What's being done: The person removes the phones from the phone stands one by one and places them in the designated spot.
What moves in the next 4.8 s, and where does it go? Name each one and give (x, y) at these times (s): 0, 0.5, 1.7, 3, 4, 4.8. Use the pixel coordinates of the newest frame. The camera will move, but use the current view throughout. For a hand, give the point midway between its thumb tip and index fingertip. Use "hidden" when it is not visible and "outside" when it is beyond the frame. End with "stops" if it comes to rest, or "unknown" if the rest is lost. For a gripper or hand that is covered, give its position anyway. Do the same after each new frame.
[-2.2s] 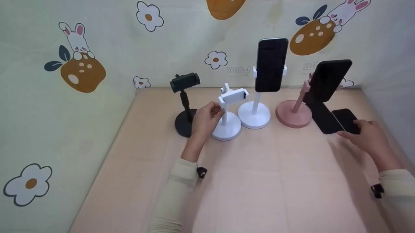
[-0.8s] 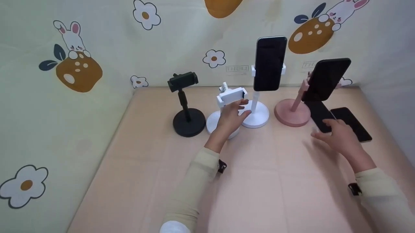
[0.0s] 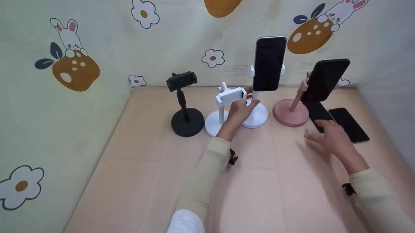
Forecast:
tall white phone stand: (255, 100) (255, 99) (258, 106) (251, 127) (245, 132) (246, 132)
green-edged smartphone: (269, 64) (269, 64) (272, 68) (271, 89) (266, 101) (266, 101)
left hand: (254, 96) (256, 94) (259, 100) (251, 126) (246, 133) (245, 129)
right hand: (307, 130) (307, 130) (309, 131) (305, 132) (298, 132) (283, 128)

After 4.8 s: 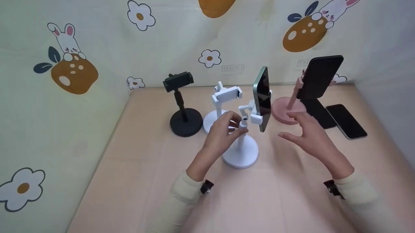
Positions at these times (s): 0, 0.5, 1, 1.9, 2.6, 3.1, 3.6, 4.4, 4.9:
left hand: (242, 127) (243, 120) (247, 115) (256, 116) (259, 117) (257, 115) (255, 118) (254, 120) (256, 122)
right hand: (280, 126) (272, 123) (266, 121) (259, 117) stops

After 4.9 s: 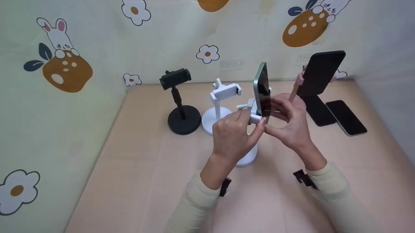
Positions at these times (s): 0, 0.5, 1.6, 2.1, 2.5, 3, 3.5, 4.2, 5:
green-edged smartphone: (263, 94) (264, 94) (265, 97) (266, 98) (269, 99) (272, 101) (279, 102) (293, 103) (321, 107)
left hand: (256, 120) (256, 119) (255, 120) (243, 120) (244, 125) stops
right hand: (262, 113) (264, 114) (262, 116) (264, 118) (266, 119) (269, 120) (276, 121) (287, 122) (313, 127)

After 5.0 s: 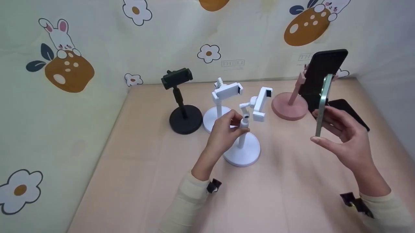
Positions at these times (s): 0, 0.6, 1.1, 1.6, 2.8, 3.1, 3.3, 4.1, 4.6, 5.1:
green-edged smartphone: (324, 106) (325, 121) (329, 131) (338, 139) (343, 142) (343, 142) (342, 142) (342, 142) (339, 139) (339, 139)
right hand: (315, 126) (326, 138) (331, 146) (344, 154) (353, 160) (355, 158) (354, 159) (352, 160) (348, 149) (325, 143)

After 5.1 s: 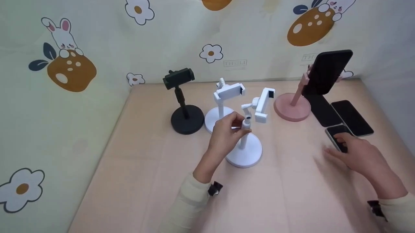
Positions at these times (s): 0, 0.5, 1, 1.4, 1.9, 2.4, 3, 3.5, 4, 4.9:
tall white phone stand: (246, 129) (246, 128) (252, 121) (258, 113) (261, 105) stops
left hand: (246, 128) (246, 124) (252, 116) (258, 108) (260, 99) (262, 98) (261, 99) (260, 96) (264, 120) (273, 124)
right hand: (328, 145) (325, 144) (325, 144) (326, 145) (327, 144) (325, 143) (322, 143) (324, 143) (323, 143) (311, 129)

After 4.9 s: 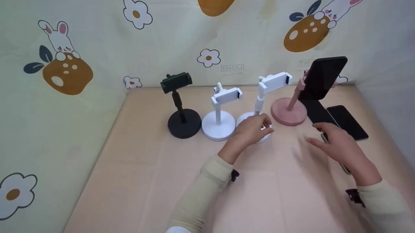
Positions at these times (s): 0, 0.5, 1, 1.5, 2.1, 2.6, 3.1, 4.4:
pink phone stand: (294, 99) (294, 99) (295, 99) (296, 100) (298, 103) (303, 113) (290, 131) (241, 144)
dark purple smartphone: (322, 78) (322, 78) (322, 78) (323, 82) (334, 100) (354, 101) (338, 118) (271, 133)
left hand: (270, 129) (288, 107) (295, 89) (300, 87) (304, 96) (312, 104) (297, 121) (242, 137)
right hand: (307, 134) (303, 130) (306, 130) (314, 132) (316, 132) (319, 136) (315, 137) (295, 140)

